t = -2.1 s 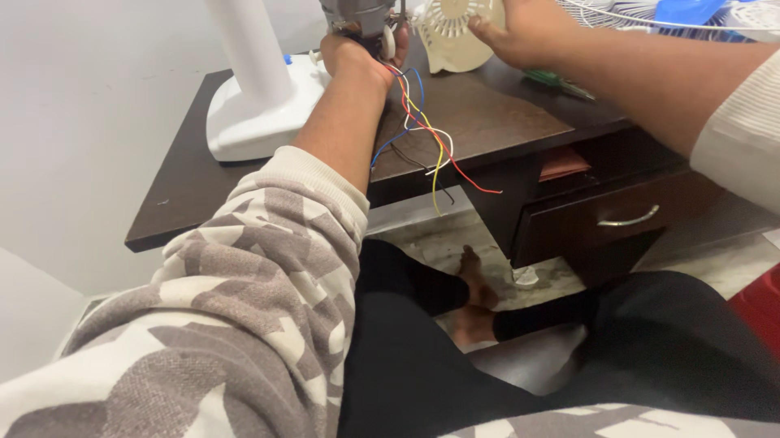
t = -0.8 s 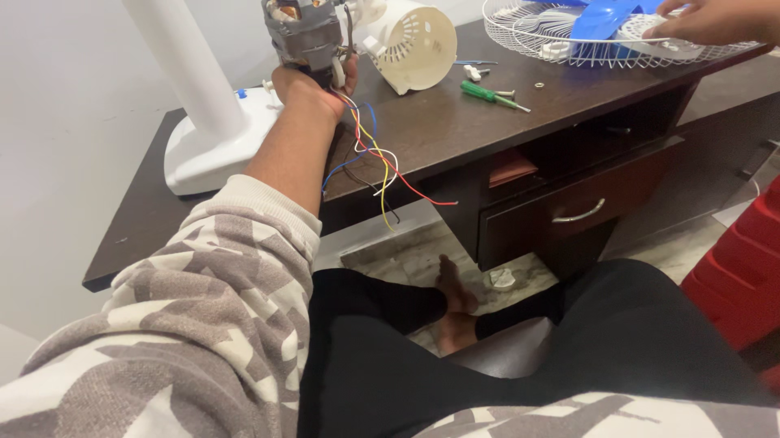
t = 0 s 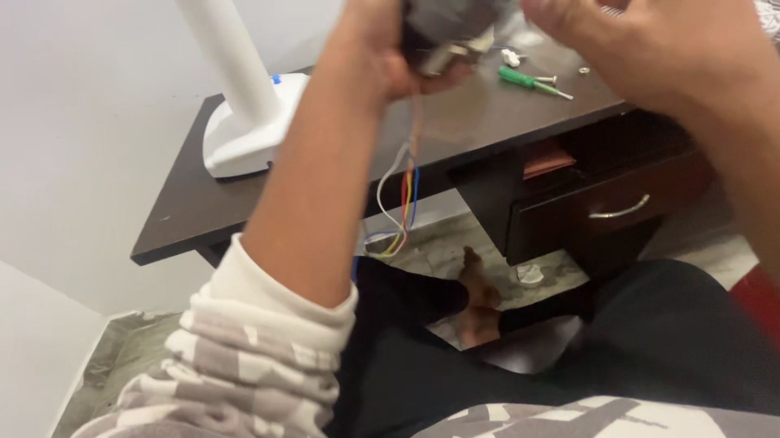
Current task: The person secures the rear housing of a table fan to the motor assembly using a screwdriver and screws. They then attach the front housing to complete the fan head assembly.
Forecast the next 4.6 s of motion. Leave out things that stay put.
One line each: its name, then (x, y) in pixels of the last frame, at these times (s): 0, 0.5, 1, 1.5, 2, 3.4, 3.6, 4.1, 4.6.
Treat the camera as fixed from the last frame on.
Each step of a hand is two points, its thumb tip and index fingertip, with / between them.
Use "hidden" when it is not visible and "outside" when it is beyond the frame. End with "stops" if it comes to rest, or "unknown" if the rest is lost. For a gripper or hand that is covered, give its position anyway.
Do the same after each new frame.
grey fan motor with white bracket and coloured wires: (453, 18) (740, 53) outside outside (768, 69) (581, 55) (577, 96) (587, 277) (600, 355)
white vented rear motor housing: (454, 26) (454, 26) (454, 26) hidden hidden hidden (479, 49) (522, 170) (534, 276)
left hand: outside/(464, 3) outside/(667, 55) (691, 127)/(675, 127) unknown
right hand: (546, 24)/(585, 21) (701, 51)/(689, 63) (734, 3)/(705, 26) (747, 3)/(716, 35) (746, 7)/(709, 48) outside/(590, 55) (607, 27)/(581, 83) (647, 132)/(574, 155) (613, 238)/(589, 274)

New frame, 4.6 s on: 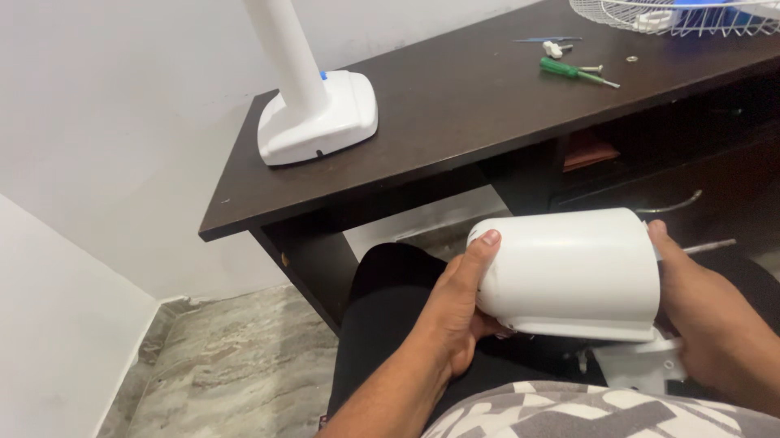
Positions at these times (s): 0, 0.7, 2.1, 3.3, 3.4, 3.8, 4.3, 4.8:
grey fan motor with white bracket and coloured wires: (640, 355) hidden (597, 384) (747, 312) (742, 326) (761, 339) hidden hidden
white vented rear motor housing: (567, 274) (662, 299) (653, 276) (617, 322) (603, 327) (618, 332) (634, 341) (657, 344)
left hand: (486, 240)/(497, 260) (566, 300)/(532, 237) (619, 292)/(540, 221) (529, 383)/(515, 309) (516, 388)/(526, 329) (559, 369)/(534, 302) (581, 370)/(554, 298) (599, 373)/(569, 318)
right hand: (655, 232)/(627, 271) (676, 243)/(642, 273) (672, 276)/(643, 291) (669, 275)/(641, 283) (668, 280)/(647, 276) (679, 279)/(675, 256) (731, 283)/(719, 256) (727, 298)/(711, 308)

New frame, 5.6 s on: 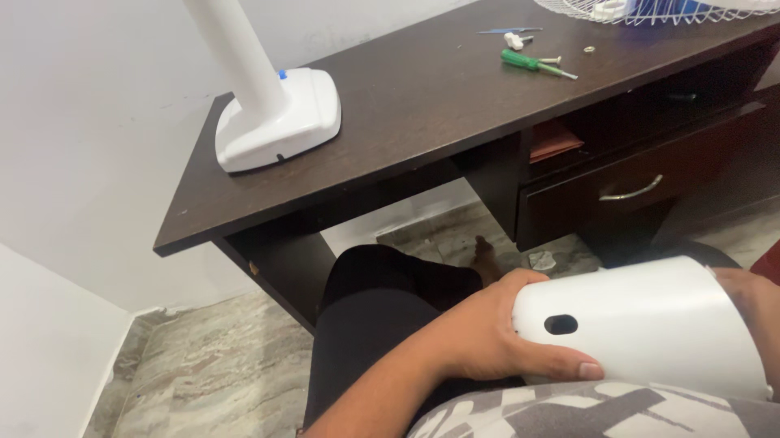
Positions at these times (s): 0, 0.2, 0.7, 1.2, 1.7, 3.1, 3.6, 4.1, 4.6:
grey fan motor with white bracket and coloured wires: hidden hidden hidden (708, 261) hidden (720, 256) (673, 266) (619, 278) (605, 63)
white vented rear motor housing: (640, 326) (627, 321) (623, 324) (629, 319) (657, 309) (643, 317) (630, 311) (536, 259) (476, 70)
left hand: (592, 376)/(569, 328) (590, 378)/(562, 335) (582, 391)/(537, 322) (587, 387)/(528, 310) (625, 379)/(551, 278) (592, 378)/(566, 325) (586, 355)/(560, 306) (438, 234)/(491, 238) (351, 80)/(424, 58)
right hand: (680, 291)/(663, 305) (674, 286)/(660, 300) (727, 238)/(676, 286) (696, 227)/(674, 290) (703, 227)/(683, 289) (677, 235)/(663, 292) (668, 223)/(656, 285) (648, 203)/(637, 264) (602, 6)/(576, 65)

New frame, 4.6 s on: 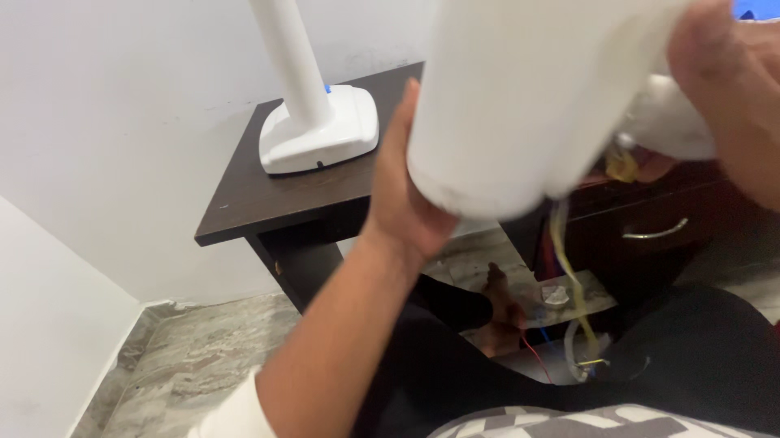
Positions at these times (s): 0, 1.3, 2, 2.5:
grey fan motor with white bracket and coloured wires: (658, 109) (575, 62) (526, 48) (532, 36)
white vented rear motor housing: (530, 103) (493, 94) (468, 92) (459, 88)
left hand: (413, 101)/(480, 87) (504, 15)/(500, 36) outside/(466, 26) (459, 0)/(463, 20)
right hand: (663, 59)/(625, 107) (620, 31)/(618, 57) (567, 74)/(542, 16) (556, 42)/(534, 77)

